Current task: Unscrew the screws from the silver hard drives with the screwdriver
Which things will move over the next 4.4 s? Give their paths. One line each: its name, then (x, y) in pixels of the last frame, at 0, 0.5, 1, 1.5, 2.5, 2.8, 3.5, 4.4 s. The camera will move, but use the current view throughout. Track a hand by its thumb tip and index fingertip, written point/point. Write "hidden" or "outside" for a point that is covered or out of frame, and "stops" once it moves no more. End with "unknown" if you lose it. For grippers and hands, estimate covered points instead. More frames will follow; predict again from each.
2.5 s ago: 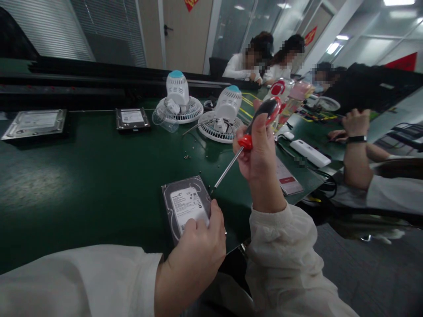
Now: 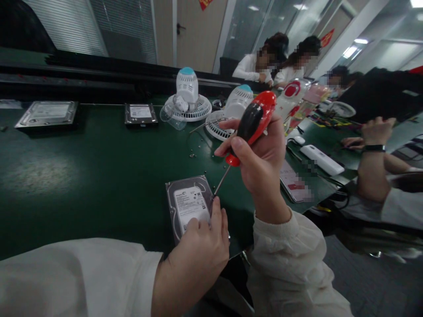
red and black screwdriver: (247, 132) (252, 136) (256, 136) (257, 137) (260, 132) (246, 132) (218, 163) (215, 165)
left hand: (222, 236)/(224, 209) (223, 236)/(224, 210) (223, 237)/(224, 210) (222, 236)/(224, 209) (222, 235)/(223, 208) (222, 237)/(224, 210) (219, 238)/(225, 217) (224, 239)/(225, 219)
right hand: (235, 136)/(251, 121) (255, 131)/(253, 106) (242, 137)/(262, 114) (244, 139)/(263, 109) (261, 129)/(276, 109) (231, 140)/(240, 115) (214, 168)/(213, 158) (215, 199)/(217, 202)

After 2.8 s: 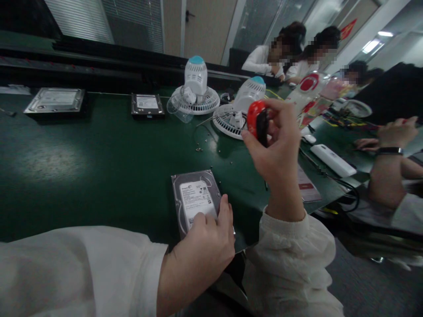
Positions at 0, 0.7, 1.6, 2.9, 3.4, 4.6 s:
red and black screwdriver: (259, 126) (225, 158) (220, 164) stops
left hand: (227, 232)/(229, 206) (224, 233)/(230, 213) stops
right hand: (242, 134)/(255, 107) (220, 163)/(219, 152) (221, 195)/(222, 198) (207, 148)/(203, 149) (203, 146)/(201, 151) (214, 181)/(218, 182)

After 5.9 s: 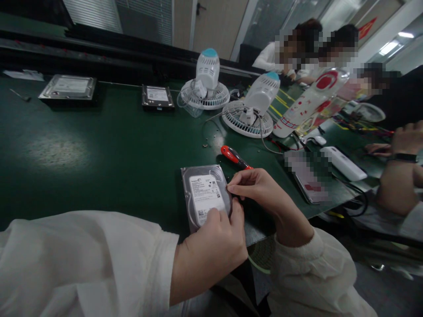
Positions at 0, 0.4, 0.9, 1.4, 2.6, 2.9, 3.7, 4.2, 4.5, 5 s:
red and black screwdriver: (237, 159) (237, 159) (237, 159) (237, 159) (238, 158) (250, 145) (321, 117) (320, 119) (309, 122) (302, 123)
right hand: (224, 191)/(230, 190) (226, 189)/(230, 190) (223, 190)/(230, 190) (224, 188)/(231, 190) (232, 168)/(237, 160) (240, 153)/(247, 149) (320, 125)/(358, 84) (297, 142)/(355, 88) (285, 139)/(334, 92) (286, 138)/(331, 90)

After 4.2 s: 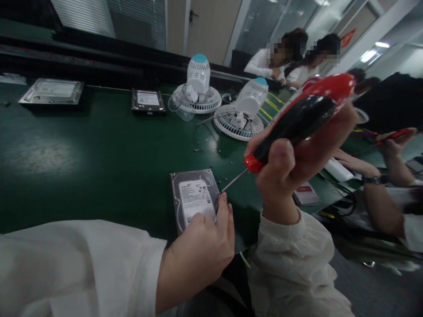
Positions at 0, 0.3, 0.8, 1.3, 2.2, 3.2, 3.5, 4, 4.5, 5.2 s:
red and black screwdriver: (291, 128) (282, 130) (279, 130) (272, 128) (266, 125) (266, 125) (265, 125) (267, 123) (270, 125) (274, 128)
right hand: (277, 148)/(327, 96) (266, 144)/(309, 100) (267, 144)/(307, 98) (263, 142)/(298, 96) (261, 129)/(283, 99) (260, 127)/(282, 101) (260, 129)/(281, 102) (254, 140)/(295, 100) unknown

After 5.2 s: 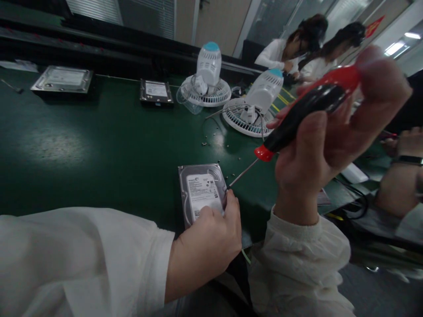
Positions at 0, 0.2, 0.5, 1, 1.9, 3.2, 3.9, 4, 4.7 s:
red and black screwdriver: (299, 118) (298, 120) (309, 120) (296, 119) (296, 124) stops
right hand: (310, 136)/(376, 61) (330, 130)/(371, 59) (307, 130)/(398, 60) (336, 124)/(358, 61) (323, 121)/(377, 50) (323, 118)/(373, 53) (340, 115)/(360, 54) (337, 112)/(353, 56) (340, 111)/(370, 57)

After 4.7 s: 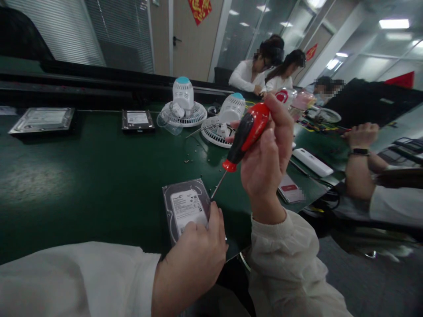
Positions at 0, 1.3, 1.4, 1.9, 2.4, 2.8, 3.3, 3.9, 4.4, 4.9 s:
red and black screwdriver: (243, 143) (247, 146) (248, 148) (242, 145) (252, 149) (249, 147) stops
right hand: (266, 133)/(272, 99) (247, 139)/(261, 100) (247, 139)/(264, 107) (246, 140)/(249, 116) (256, 146)/(244, 113) (250, 139)/(242, 129) (246, 138)/(241, 128) (242, 144)/(237, 131) (249, 139)/(238, 131) (241, 146)/(237, 128)

